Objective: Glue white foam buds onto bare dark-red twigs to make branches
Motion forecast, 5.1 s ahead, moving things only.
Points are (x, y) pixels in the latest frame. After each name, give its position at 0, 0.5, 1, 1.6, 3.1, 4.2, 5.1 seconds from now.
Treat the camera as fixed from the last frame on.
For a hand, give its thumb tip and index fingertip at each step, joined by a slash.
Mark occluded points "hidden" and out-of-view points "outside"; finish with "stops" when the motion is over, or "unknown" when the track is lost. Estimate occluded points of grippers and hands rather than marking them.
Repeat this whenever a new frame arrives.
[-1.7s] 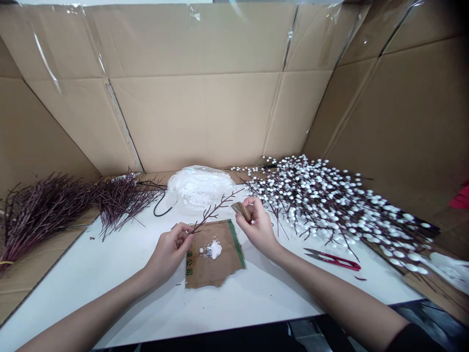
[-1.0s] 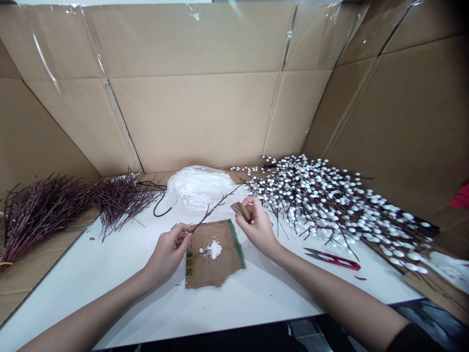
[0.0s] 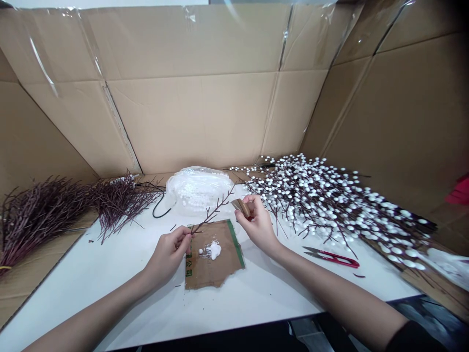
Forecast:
small brown cardboard glue applicator: (242, 206) (244, 205) (243, 207) (242, 207) (242, 207) (247, 200) (249, 199)
right hand: (238, 212)/(244, 205) (240, 209)/(246, 203) (239, 212)/(245, 206) (238, 213)/(243, 207) (239, 211)/(244, 206) (243, 203)/(250, 199) (245, 202)/(251, 199)

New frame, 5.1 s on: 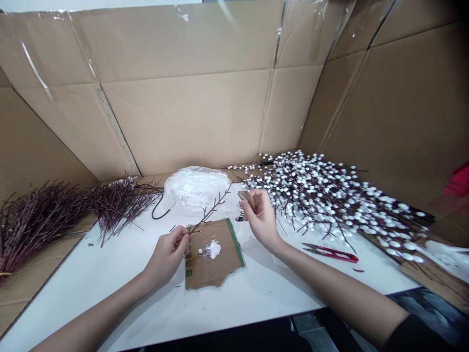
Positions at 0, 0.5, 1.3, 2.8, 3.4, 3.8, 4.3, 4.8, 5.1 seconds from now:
small brown cardboard glue applicator: (247, 198) (246, 199) (244, 201) (244, 199) (232, 212) (224, 225) (223, 231) (225, 221) (241, 204)
right hand: (243, 201)/(249, 197) (243, 201)/(248, 198) (241, 203)/(244, 200) (242, 202)/(244, 200) (231, 216)/(232, 212) (226, 228)/(227, 229) (225, 231)/(223, 229) (228, 222)/(228, 221) (240, 204)/(242, 200)

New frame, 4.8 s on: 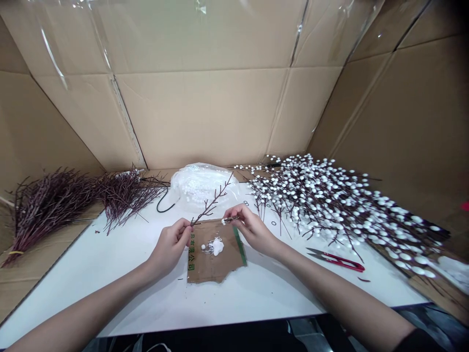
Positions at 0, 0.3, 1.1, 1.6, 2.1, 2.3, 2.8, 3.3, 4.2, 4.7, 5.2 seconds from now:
bare dark-red twig: (213, 202) (216, 205) (219, 209) (219, 208) (219, 208) (219, 207) (215, 203) (205, 193) (243, 177) (233, 169) (231, 171)
small brown cardboard glue applicator: (230, 219) (248, 203) (252, 198) (250, 199) (251, 196) (250, 196) (240, 204) (228, 226) stops
left hand: (191, 228)/(192, 236) (193, 229)/(193, 239) (195, 232)/(196, 240) (194, 233)/(195, 239) (194, 232)/(194, 240) (194, 231)/(194, 240) (191, 229)/(193, 238) (188, 223)/(192, 229) (231, 216)/(235, 226) (219, 210)/(222, 210) (196, 204)/(202, 202)
right hand: (233, 220)/(234, 219) (248, 203)/(249, 199) (254, 195)/(258, 197) (252, 198)/(259, 201) (249, 198)/(257, 200) (249, 198)/(257, 199) (238, 207)/(242, 205) (230, 227)/(223, 223) (237, 215)/(229, 223) (241, 210)/(239, 214) (244, 202)/(247, 211)

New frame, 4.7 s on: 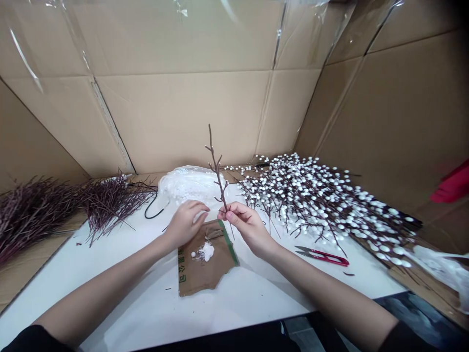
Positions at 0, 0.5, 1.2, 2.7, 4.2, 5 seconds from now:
bare dark-red twig: (218, 172) (217, 173) (223, 173) (218, 175) (201, 193) (196, 199)
left hand: (207, 214)/(211, 213) (185, 208)/(192, 206) (201, 196)/(199, 197) (188, 213)/(187, 225) (213, 223)/(215, 219) (214, 229)/(216, 226)
right hand: (227, 213)/(225, 217) (230, 205)/(234, 213) (233, 201)/(237, 210) (229, 205)/(236, 214) (218, 224)/(221, 235) (219, 229)/(228, 242)

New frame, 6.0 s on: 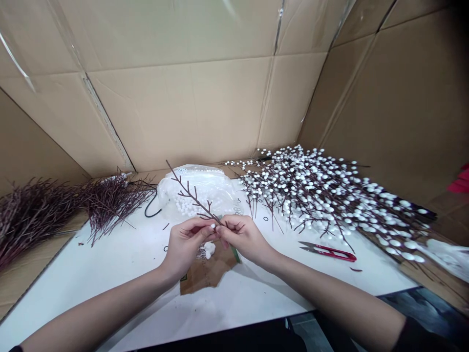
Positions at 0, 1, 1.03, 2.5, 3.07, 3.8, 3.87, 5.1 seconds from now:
bare dark-red twig: (193, 198) (196, 196) (196, 195) (202, 193) (211, 191) (231, 185) (231, 184) (204, 190)
white foam bud: (213, 226) (212, 224) (212, 224) (213, 221) (235, 224) (243, 213) (243, 212) (227, 213)
left hand: (214, 227)/(216, 225) (213, 224)/(214, 223) (212, 224)/(213, 222) (208, 220)/(210, 216) (183, 211)/(189, 212) (181, 212)/(187, 212) (181, 210)/(188, 210) (204, 208)/(208, 205)
right hand: (216, 228)/(228, 243) (215, 225)/(222, 241) (215, 225)/(221, 239) (218, 222)/(215, 213) (223, 219)/(213, 206) (225, 216)/(212, 210) (225, 217)/(213, 209) (228, 220)/(218, 217)

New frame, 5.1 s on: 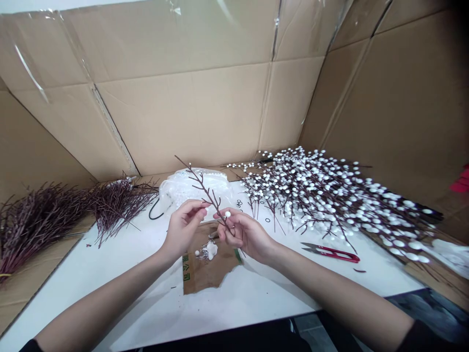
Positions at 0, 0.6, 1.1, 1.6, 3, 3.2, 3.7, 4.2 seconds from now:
bare dark-red twig: (206, 192) (215, 189) (213, 189) (207, 195) (204, 202) (203, 203) (206, 200) (202, 204)
white foam bud: (228, 214) (234, 209) (236, 212) (237, 222) (234, 226) (233, 227) stops
white foam bud: (207, 209) (209, 215) (211, 216) (214, 219) (217, 223) stops
left hand: (206, 209)/(210, 207) (209, 213)/(211, 213) (210, 213)/(213, 215) (216, 220)/(212, 215) (219, 226)/(218, 223) (220, 227)/(219, 225) (220, 225)/(218, 223) (217, 227)/(216, 224)
right hand: (229, 221)/(220, 217) (226, 212)/(223, 216) (225, 212)/(227, 217) (225, 222)/(230, 230) (222, 228)/(226, 240) (222, 229)/(222, 240) (222, 225)/(223, 236) (221, 226)/(221, 237)

